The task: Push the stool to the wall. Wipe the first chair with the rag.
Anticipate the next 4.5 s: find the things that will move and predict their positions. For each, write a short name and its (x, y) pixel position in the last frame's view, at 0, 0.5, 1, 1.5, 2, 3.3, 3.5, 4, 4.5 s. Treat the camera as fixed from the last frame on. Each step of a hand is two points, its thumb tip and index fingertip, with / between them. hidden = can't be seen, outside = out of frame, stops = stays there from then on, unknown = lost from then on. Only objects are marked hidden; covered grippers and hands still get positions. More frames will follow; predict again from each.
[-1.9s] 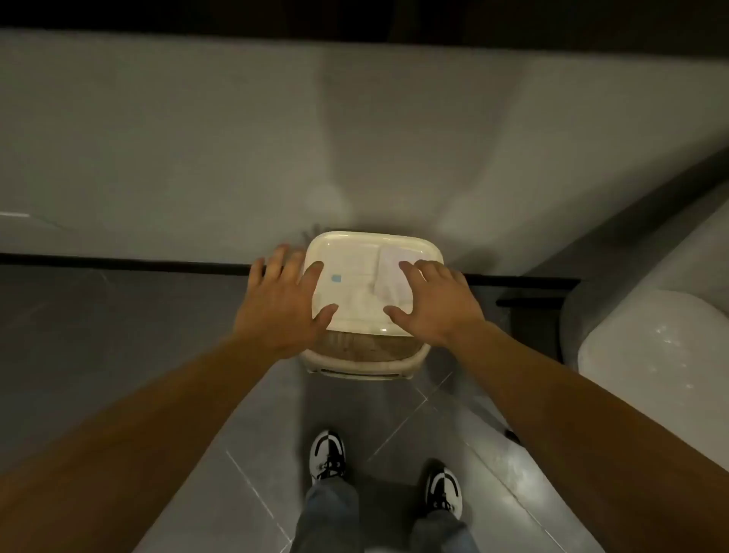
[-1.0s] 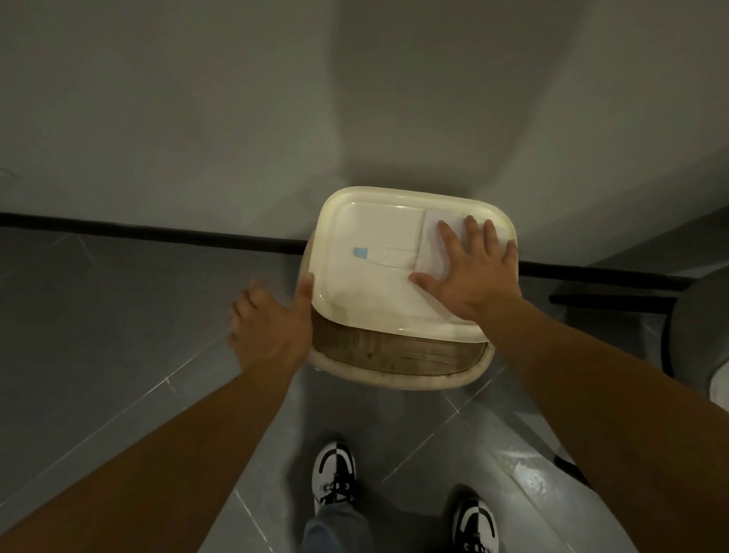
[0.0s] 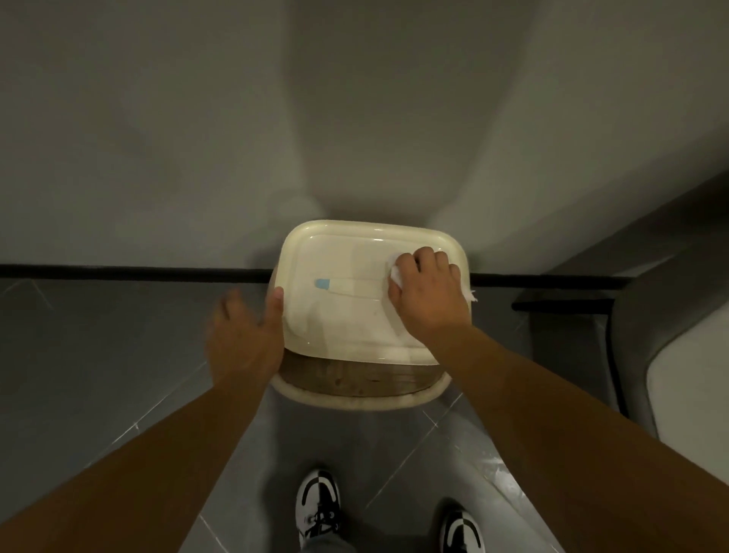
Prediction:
white rag: (431, 282) outside hidden hidden outside outside outside outside outside
left hand: (277, 291)/(234, 288) (441, 275)/(374, 206) outside outside outside outside outside (694, 374)/(620, 366) (677, 349)/(612, 350)
right hand: (396, 274)/(404, 264) (649, 337)/(661, 316) outside outside outside outside outside outside (717, 317)/(715, 294)

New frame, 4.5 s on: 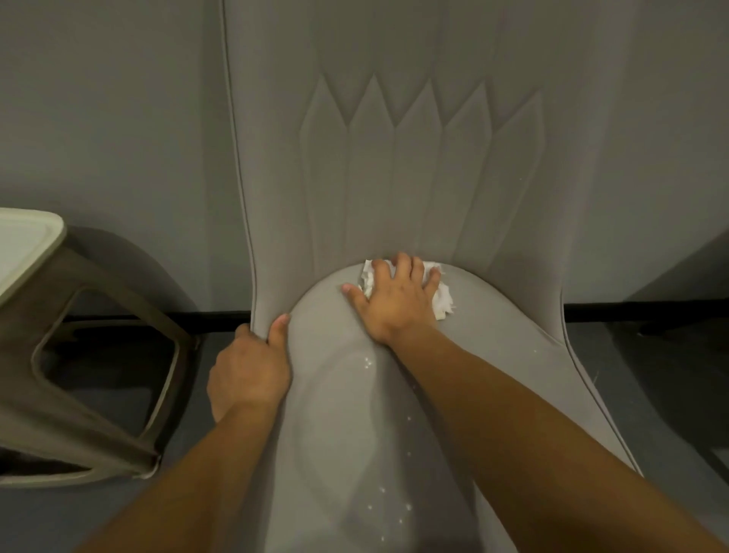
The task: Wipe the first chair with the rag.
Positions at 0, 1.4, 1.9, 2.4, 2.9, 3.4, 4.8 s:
white rag: (407, 286) (428, 272) (367, 347) (416, 319) outside (348, 432) (372, 410)
left hand: (280, 313)/(254, 337) (276, 316)/(257, 340) (277, 316)/(256, 337) (277, 318)/(254, 336) (277, 317)/(254, 335) (286, 316)/(258, 327) (298, 274)/(274, 282)
right hand: (349, 281)/(377, 269) (384, 281)/(404, 257) (308, 384)/(333, 330) (363, 330)/(382, 297) outside/(369, 540) (281, 494)/(310, 397) (367, 461)/(341, 420)

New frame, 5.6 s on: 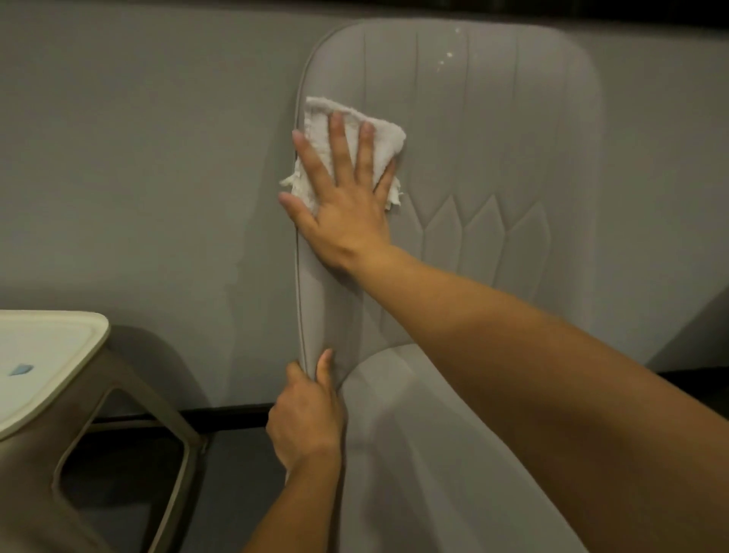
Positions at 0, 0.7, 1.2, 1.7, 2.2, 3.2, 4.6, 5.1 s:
white rag: (346, 151) (344, 93) (515, 58) (473, 51) (433, 38) (338, 269) (374, 234) (388, 314)
left hand: (324, 352)/(309, 382) (321, 353)/(312, 379) (325, 352)/(294, 345) (325, 353)/(294, 346) (327, 355)/(295, 345) (304, 358)/(298, 342) (305, 361)/(293, 351) (304, 360)/(293, 351)
right hand: (288, 194)/(305, 137) (307, 161)/(297, 105) (440, 59)/(490, 26) (408, 89)/(443, 28) (367, 66)/(402, 13) (289, 315)/(314, 253) (332, 257)/(352, 213) (375, 341)/(367, 318)

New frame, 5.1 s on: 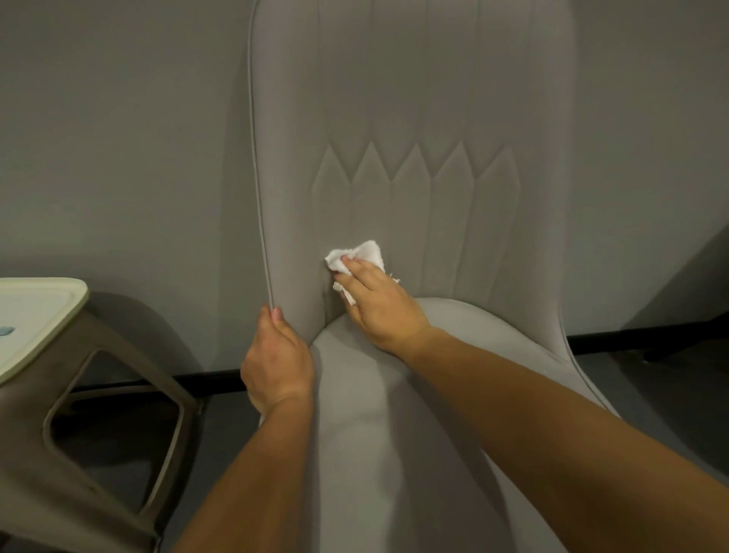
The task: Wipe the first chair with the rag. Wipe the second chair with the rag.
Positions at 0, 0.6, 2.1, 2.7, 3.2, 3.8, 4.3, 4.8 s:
white rag: (359, 268) (407, 318) hidden hidden hidden hidden outside outside
right hand: (346, 294)/(338, 273) (403, 337)/(406, 332) unknown

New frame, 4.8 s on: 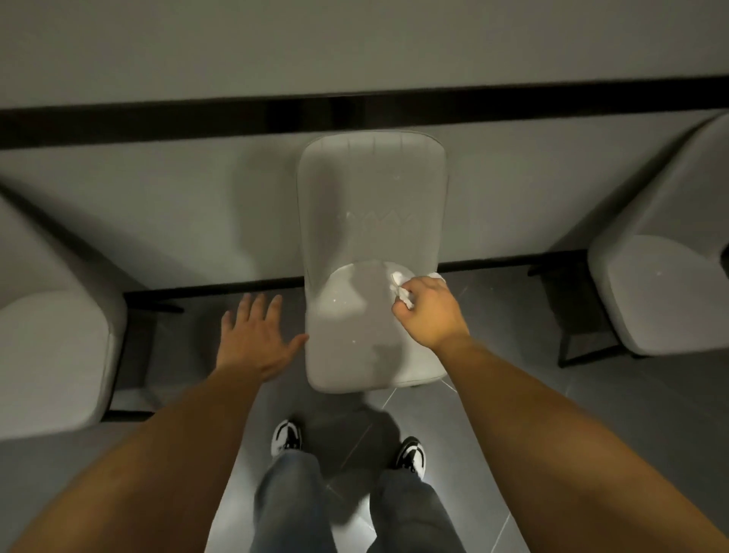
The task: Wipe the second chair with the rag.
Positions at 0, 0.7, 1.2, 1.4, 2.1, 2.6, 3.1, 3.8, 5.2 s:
white rag: (407, 288) (362, 287) (350, 279) (348, 274) (364, 268) (339, 314) (352, 288) (378, 311) (360, 262)
left hand: (305, 330)/(274, 293) (320, 310)/(293, 290) (322, 276)/(297, 268) (318, 269)/(303, 271) (316, 271)/(299, 272) (315, 270)/(297, 269) (317, 275)/(301, 276) (320, 282)/(303, 287) (309, 222)/(294, 223)
right hand: (403, 300)/(402, 297) (349, 302)/(350, 293) (328, 288)/(339, 270) (324, 285)/(338, 264) (346, 278)/(351, 262) (327, 335)/(327, 312) (333, 298)/(337, 282) (360, 322)/(365, 302) (362, 258)/(358, 256)

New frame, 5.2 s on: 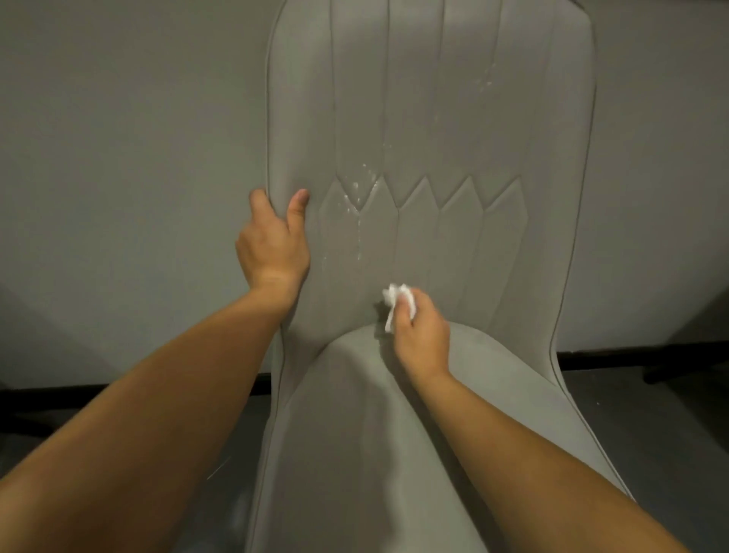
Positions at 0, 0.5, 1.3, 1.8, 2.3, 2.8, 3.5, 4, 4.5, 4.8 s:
white rag: (399, 306) (368, 175) (377, 88) (312, 228) outside (349, 65) (549, 45) (505, 10) (533, 13) (545, 88)
left hand: (295, 190)/(266, 206) (284, 190)/(271, 207) (289, 198)/(271, 218) (319, 331)/(290, 326) (316, 325)/(283, 326) (298, 320)/(277, 325) (279, 69)/(221, 65) (287, 58)/(268, 102) (284, 63)/(264, 103) (280, 70)/(260, 103)
right hand: (404, 294)/(394, 295) (319, 201)/(351, 153) (327, 128)/(343, 73) (284, 279)/(273, 227) (287, 27)/outside (327, 123)/(313, 65) (483, 71)/(528, 14) (432, 32)/outside (477, 55)/outside (488, 116)/(523, 70)

